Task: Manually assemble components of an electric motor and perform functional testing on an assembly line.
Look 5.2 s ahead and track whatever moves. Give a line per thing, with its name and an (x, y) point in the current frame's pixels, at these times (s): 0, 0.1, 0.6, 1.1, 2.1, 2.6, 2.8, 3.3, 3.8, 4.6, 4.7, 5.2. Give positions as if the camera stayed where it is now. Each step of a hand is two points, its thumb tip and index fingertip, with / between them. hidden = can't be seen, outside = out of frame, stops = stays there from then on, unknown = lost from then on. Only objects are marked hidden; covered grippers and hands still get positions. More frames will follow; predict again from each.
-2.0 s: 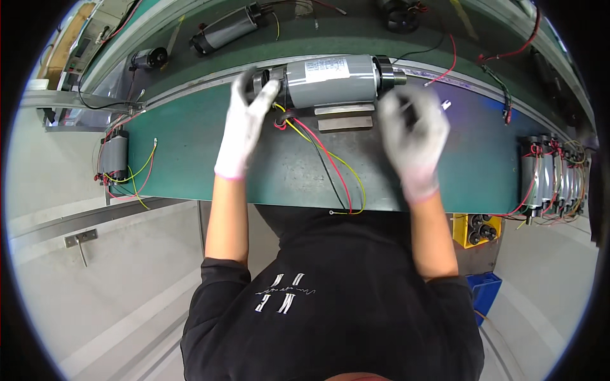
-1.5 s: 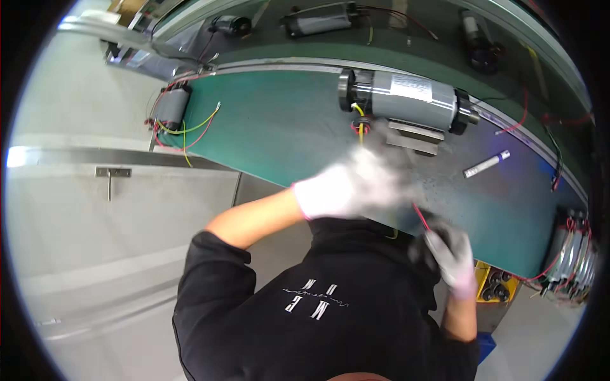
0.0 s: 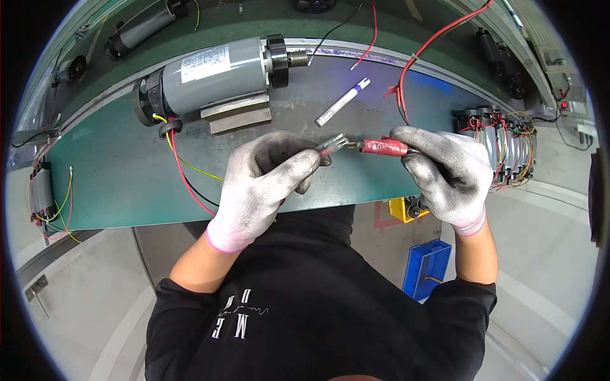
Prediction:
red and black test lead clips: (384, 148) (386, 146) (384, 169) (379, 184) (364, 167) (364, 149) stops
left hand: (311, 154)/(318, 158) (310, 157)/(318, 163) (322, 176)/(324, 180) (324, 173)/(329, 170) (305, 146)/(314, 117) (236, 52)/(235, 36) (226, 55)/(225, 42) (257, 45)/(231, 52) (290, 63)/(256, 65) (271, 57)/(241, 65) (263, 53)/(232, 62) (258, 53)/(228, 61)
right hand: (411, 158)/(400, 132) (410, 159)/(399, 130) (412, 180)/(402, 151) (403, 196)/(394, 163) (389, 175)/(380, 148) (425, 5)/outside unknown

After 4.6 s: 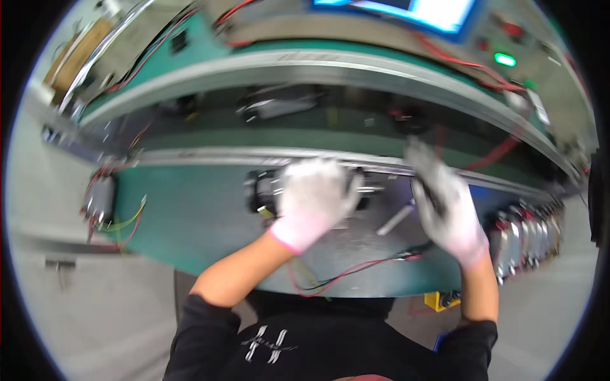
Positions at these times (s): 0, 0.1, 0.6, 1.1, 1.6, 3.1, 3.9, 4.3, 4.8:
red and black test lead clips: (410, 255) (410, 255) (410, 255) (412, 266) (483, 201) stops
white marker pen with purple band: (397, 218) (397, 218) (397, 218) (397, 218) hidden hidden hidden (215, 148) (335, 249)
white and purple marker cap: (420, 202) (420, 202) (420, 202) (420, 202) hidden (281, 237) (306, 246) (317, 243) (372, 272)
left hand: (360, 180)/(336, 179) (356, 176)/(330, 176) (352, 175)/(327, 174) (367, 295)/(372, 273) (355, 206)/(356, 157) (233, 238)/(242, 232) (232, 244)/(245, 240) (233, 241)/(241, 235) (285, 280)/(280, 254)
right hand: (423, 198)/(411, 166) (464, 132)/(472, 84) (451, 213)/(443, 188) (436, 263)/(431, 247) (380, 220)/(378, 203) (239, 189)/(248, 177) (247, 187)/(251, 177) (216, 156)/(232, 145) (279, 278)/(280, 255)

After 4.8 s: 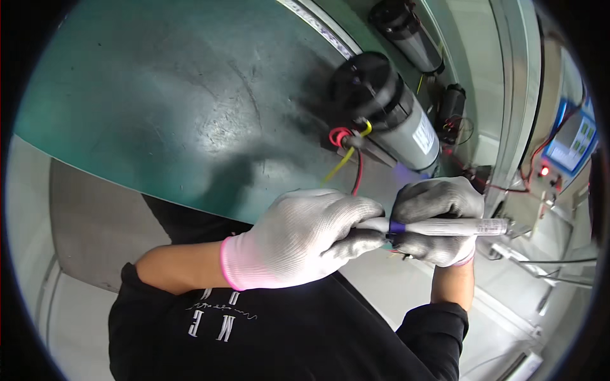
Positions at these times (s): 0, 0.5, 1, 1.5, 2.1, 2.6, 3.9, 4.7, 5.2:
grey cylindrical electric motor with wires: (396, 116) (392, 126) (373, 105) (264, 117) (308, 2) outside (460, 63) stops
grey cylindrical electric motor with wires: (410, 38) (410, 38) (410, 38) (410, 38) (410, 38) (410, 38) (438, 168) (423, 326) (426, 351)
white marker pen with purple band: (438, 227) (396, 217) (387, 218) (393, 219) (384, 220) (389, 179) (409, 213) stops
white and purple marker cap: (376, 226) (378, 182) (373, 185) (380, 192) (378, 193) (400, 173) hidden (404, 193) (404, 193)
left hand: (373, 248)/(374, 209) (411, 169)/(438, 137) (392, 149)/(421, 120) (306, 10)/(366, 44) outside outside (469, 127)/(470, 105) outside/(483, 344) outside
right hand: (386, 250)/(394, 219) (390, 207)/(393, 198) (386, 208)/(389, 198) (393, 212)/(391, 199) (389, 212)/(396, 201) (408, 184)/(421, 174) (427, 206)/(446, 183) (389, 303)/(446, 288) (410, 301)/(461, 297)

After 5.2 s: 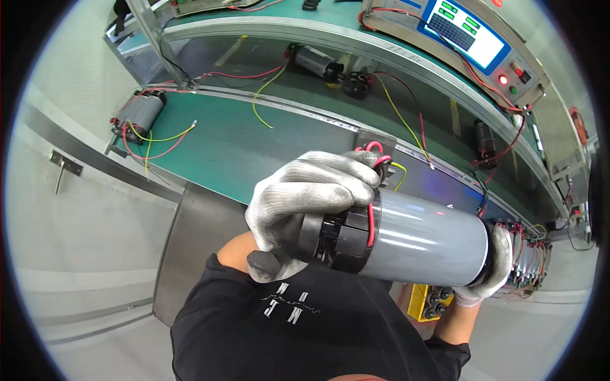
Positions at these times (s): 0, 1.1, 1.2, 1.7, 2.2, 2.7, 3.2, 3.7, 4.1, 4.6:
grey cylindrical electric motor with wires: (405, 238) (393, 253) (394, 261) (378, 176) (372, 139) stops
red and black test lead clips: (481, 208) (481, 208) (481, 208) (481, 208) (481, 208) (481, 208) (487, 195) (459, 208) (444, 214) (443, 221)
left hand: (236, 286)/(345, 194) (253, 305)/(323, 226) (254, 323)/(326, 248) (328, 140)/(337, 140) (346, 150)/(340, 112) (362, 239)/(373, 234) (415, 293)/(421, 289) (415, 210)/(415, 211) (413, 212)/(412, 212) (414, 221)/(414, 216)
right hand: (441, 258)/(487, 224) (448, 264)/(471, 240) (450, 270)/(472, 252) (413, 194)/(429, 168) (380, 180)/(381, 175) (383, 247)/(379, 249) (482, 205)/(484, 184) (463, 212)/(460, 200) (451, 221)/(449, 207) (450, 226)/(448, 214)

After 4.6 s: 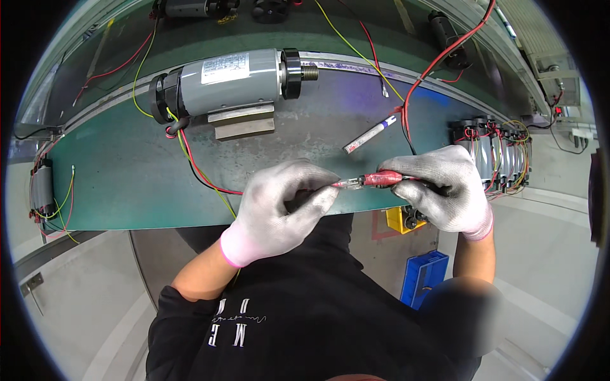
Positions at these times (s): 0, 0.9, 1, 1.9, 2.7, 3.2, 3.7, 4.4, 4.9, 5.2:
red and black test lead clips: (382, 179) (380, 172) (381, 172) (377, 155) (384, 162) stops
left hand: (329, 191)/(329, 180) (335, 185)/(328, 183) (334, 186)/(328, 183) (283, 59)/(285, 41) (261, 56)/(236, 65) (267, 60)/(239, 67) (251, 62)/(233, 64) (259, 56)/(237, 62) (275, 53)/(245, 64) (270, 55)/(242, 64)
right hand: (397, 187)/(388, 165) (391, 185)/(392, 166) (392, 185)/(392, 166) (379, 155)/(376, 132) unknown

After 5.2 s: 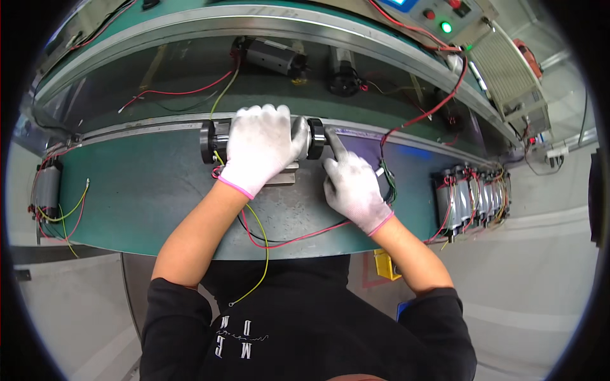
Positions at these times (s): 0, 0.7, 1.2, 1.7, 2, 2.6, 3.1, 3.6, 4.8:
red and black test lead clips: (380, 210) (380, 210) (380, 210) (380, 210) (380, 210) (380, 210) (380, 210) (388, 232) (394, 229)
left hand: (302, 122)/(277, 125) (301, 126)/(278, 124) (296, 123)/(274, 122) (296, 128)/(274, 125) (293, 121)/(282, 115) (294, 162)/(292, 122) (280, 164)/(282, 127) (274, 160)/(287, 114) (278, 142)/(274, 118)
right hand: (335, 180)/(332, 168) (427, 66)/(423, 31) (429, 75)/(427, 50) (434, 105)/(449, 67) (428, 61)/(436, 31) unknown

